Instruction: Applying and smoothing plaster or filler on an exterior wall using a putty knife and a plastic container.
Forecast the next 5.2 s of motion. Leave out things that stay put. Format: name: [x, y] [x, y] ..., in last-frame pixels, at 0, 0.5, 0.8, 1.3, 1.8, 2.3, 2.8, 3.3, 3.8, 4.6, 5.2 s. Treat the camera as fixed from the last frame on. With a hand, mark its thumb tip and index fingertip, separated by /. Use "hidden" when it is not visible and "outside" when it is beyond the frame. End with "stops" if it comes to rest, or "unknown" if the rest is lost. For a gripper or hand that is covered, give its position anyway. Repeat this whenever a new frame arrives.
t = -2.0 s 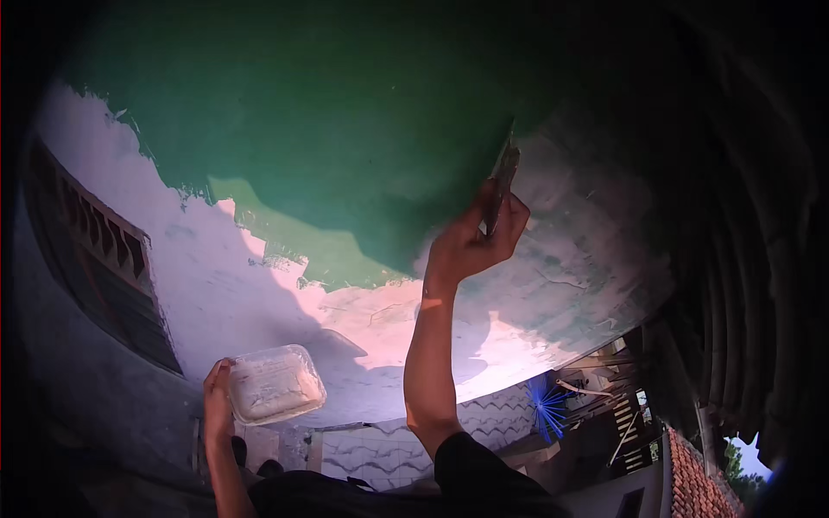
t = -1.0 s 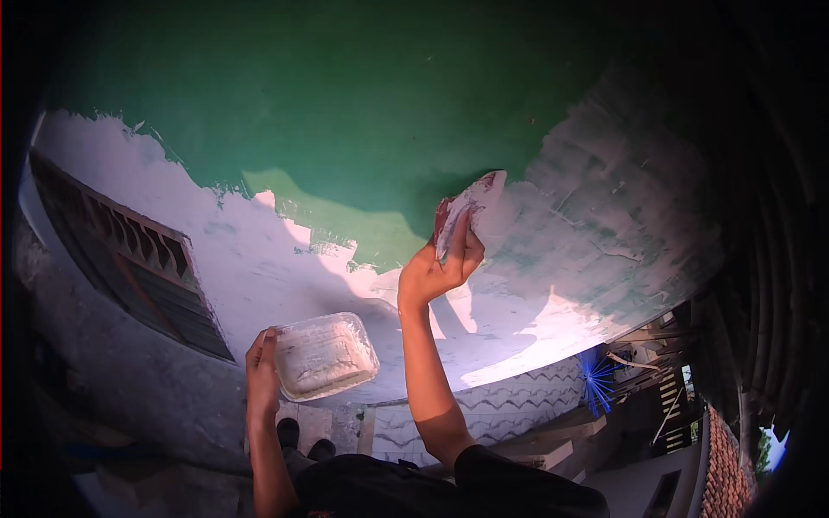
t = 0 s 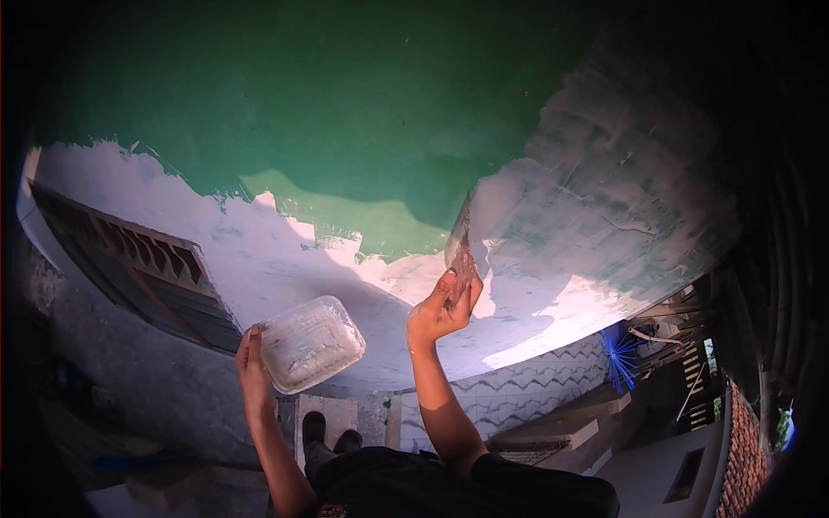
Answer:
clear plastic plaster container: [311, 344] [315, 345] [315, 356] [345, 355] [349, 363] [340, 356] [323, 356] [295, 355] [312, 355] [310, 358] [302, 360]
red putty knife: [461, 243] [408, 248] [444, 280] [356, 375] [359, 371] [352, 375] [462, 279] [392, 241] [425, 250] [395, 242] [368, 241]
left hand: [251, 329]/[267, 327] [258, 329]/[274, 328] [258, 341]/[273, 339] [291, 326]/[311, 337] [303, 328]/[320, 341] [289, 324]/[309, 336] [267, 330]/[285, 335] [243, 333]/[258, 336] [261, 328]/[275, 333] stops
right hand: [442, 270]/[454, 255] [403, 275]/[412, 258] [459, 299]/[455, 291] [375, 379]/[375, 372] [376, 373]/[383, 364] [371, 381]/[375, 374] [447, 294]/[462, 290] [370, 253]/[381, 256] [428, 254]/[439, 271] [377, 263]/[383, 277] [356, 261]/[365, 270]

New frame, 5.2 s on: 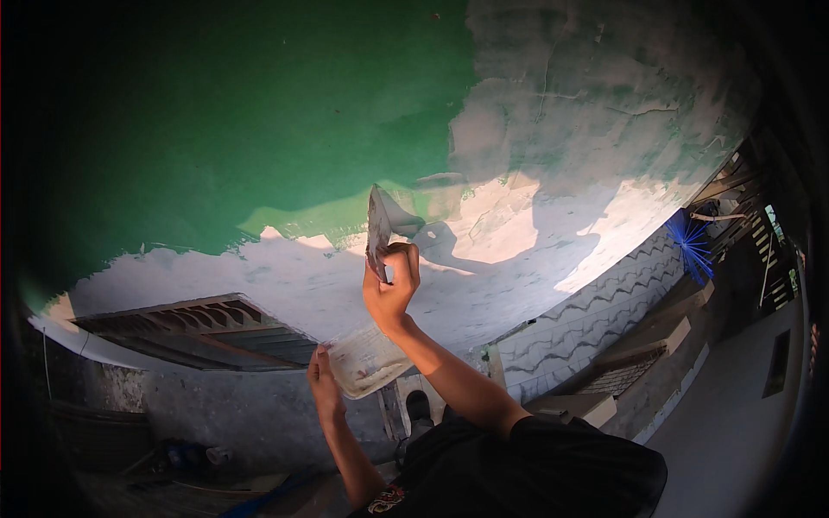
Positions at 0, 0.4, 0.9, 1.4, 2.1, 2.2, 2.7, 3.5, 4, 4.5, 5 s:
clear plastic plaster container: [369, 359] [370, 358] [364, 359] [357, 366] [354, 363] [353, 363] [352, 365] [344, 374] stops
red putty knife: [378, 229] [408, 214] [386, 229] [415, 220] [455, 237] [442, 236] [372, 254] [314, 236] [454, 230] [366, 235] [450, 224]
left hand: [318, 347]/[334, 345] [315, 348]/[330, 345] [315, 350]/[328, 346] [305, 361]/[318, 355] [303, 359]/[316, 354] [303, 358]/[317, 355] [305, 359]/[318, 355] [297, 371]/[312, 368] stops
right hand: [375, 252]/[386, 258] [397, 235]/[407, 235] [384, 262]/[395, 260] [388, 236]/[407, 227] [435, 254]/[449, 251] [420, 255]/[435, 250] [365, 281]/[379, 268] [309, 269]/[318, 243] [432, 252]/[451, 244] [353, 262]/[367, 247] [435, 244]/[448, 234]

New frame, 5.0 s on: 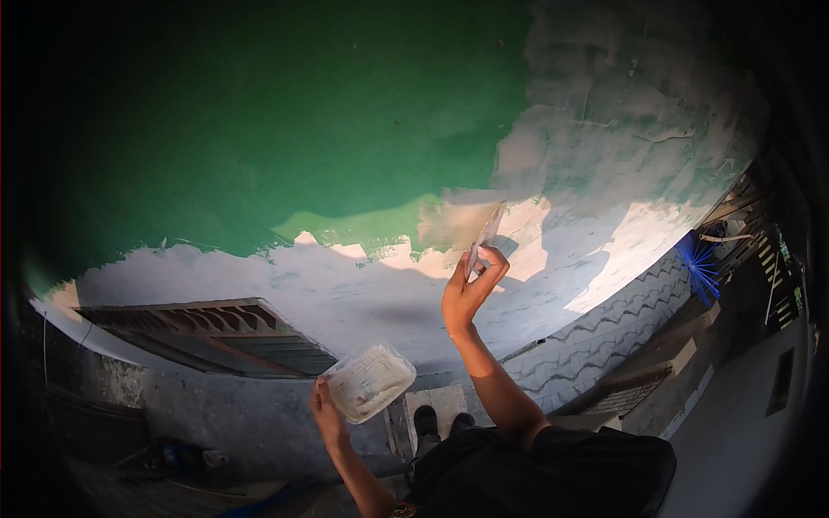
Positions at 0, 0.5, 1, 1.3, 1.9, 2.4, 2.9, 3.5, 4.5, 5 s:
clear plastic plaster container: [369, 383] [371, 385] [372, 385] [373, 387] [368, 390] [387, 361] [407, 339] [418, 352] [413, 359] [409, 361]
red putty knife: [483, 240] [378, 244] [486, 265] [435, 255] [471, 263] [411, 276] [409, 347] [416, 349] [443, 274] [547, 92]
left hand: [319, 379]/[333, 376] [322, 382]/[335, 378] [322, 387]/[336, 384] [321, 387]/[335, 384] [317, 391]/[331, 387] [333, 357]/[348, 352] [349, 323]/[369, 323] [359, 333]/[379, 335] [349, 347]/[368, 344] [348, 351]/[365, 348]
right hand: [467, 259]/[481, 250] [362, 277]/[380, 254] [465, 284]/[481, 273] [413, 276]/[433, 257] [455, 286]/[469, 274] [422, 295]/[427, 279] [428, 338]/[416, 328] [433, 348]/[422, 333] [468, 277]/[479, 277] [527, 113]/[543, 118]

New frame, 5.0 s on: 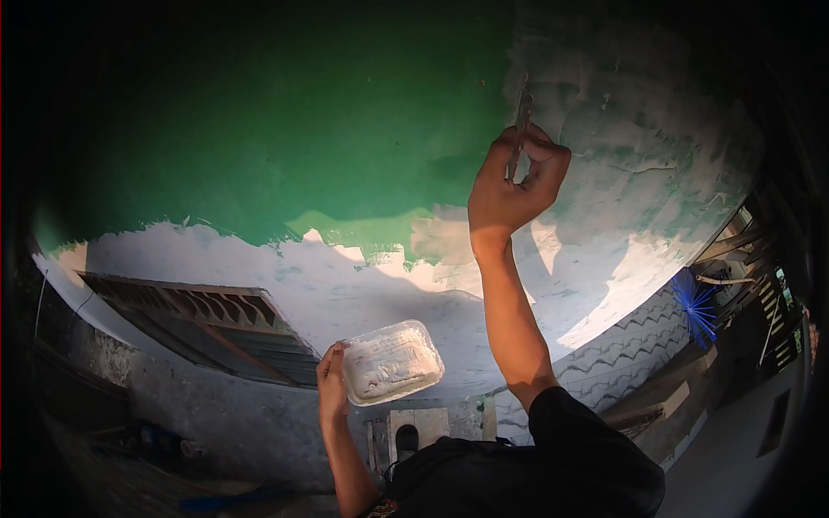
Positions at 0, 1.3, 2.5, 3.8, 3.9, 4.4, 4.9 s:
clear plastic plaster container: [391, 363] [393, 363] [369, 326] [391, 352] [393, 356] [401, 359] [405, 362]
red putty knife: [521, 123] [562, 117] [425, 335] [399, 369] [402, 374] [413, 371] [406, 352]
right hand: [504, 141]/[515, 145] [553, 138]/[566, 153] [435, 332]/[446, 345] [415, 358]/[404, 355] [417, 364]/[406, 360] [421, 365]/[413, 357] [417, 352]/[409, 340]

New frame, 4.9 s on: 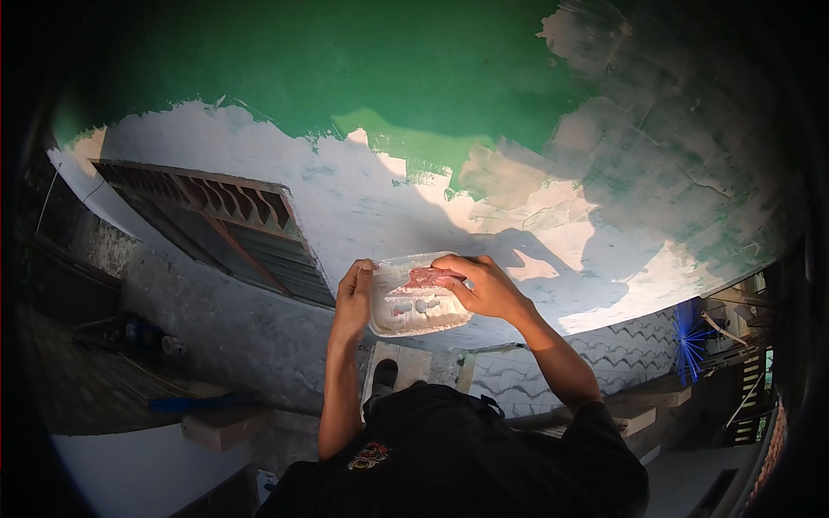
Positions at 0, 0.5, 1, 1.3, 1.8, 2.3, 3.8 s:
clear plastic plaster container: [418, 294] [417, 293] [418, 292] [420, 295] [423, 297] [426, 300] [413, 273]
red putty knife: [426, 282] [429, 299] [427, 302] [421, 301] [426, 295] [434, 291] outside
left hand: [366, 262]/[381, 273] [368, 261]/[381, 272] [367, 261]/[382, 271] [371, 261]/[385, 273] [378, 261]/[390, 274] [380, 262]/[391, 274] [355, 255]/[371, 258]
right hand: [438, 285]/[434, 270] [445, 293]/[440, 282] [437, 299]/[430, 286] [432, 298]/[424, 284] [441, 294]/[433, 283] [446, 293]/[446, 278] [494, 8]/outside

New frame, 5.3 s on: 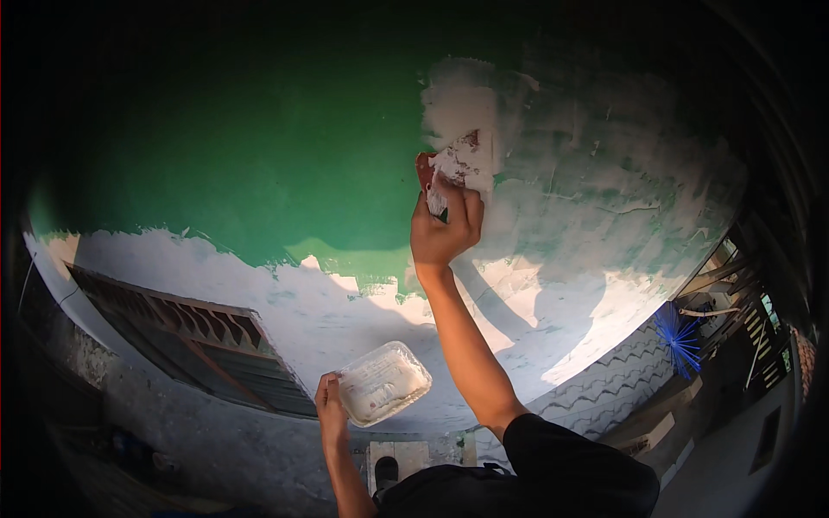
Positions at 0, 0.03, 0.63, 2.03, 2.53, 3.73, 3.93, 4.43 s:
clear plastic plaster container: [382, 383] [386, 383] [379, 392] [382, 403] [381, 412] [394, 382] [393, 380] [387, 374]
red putty knife: [456, 164] [450, 163] [512, 201] [463, 192] [451, 219] [404, 386] [405, 384] [388, 315]
left hand: [333, 375]/[347, 376] [333, 375]/[348, 376] [328, 390]/[340, 389] [332, 401]/[345, 403] [332, 412]/[346, 414] [344, 366]/[361, 374] [344, 362]/[360, 371] [335, 354]/[351, 363]
right hand: [446, 186]/[453, 182] [430, 185]/[436, 177] [494, 212]/[499, 221] [447, 211]/[452, 213] [470, 219]/[482, 239] [412, 382]/[405, 374] [413, 377]/[407, 368] [400, 309]/[392, 291]

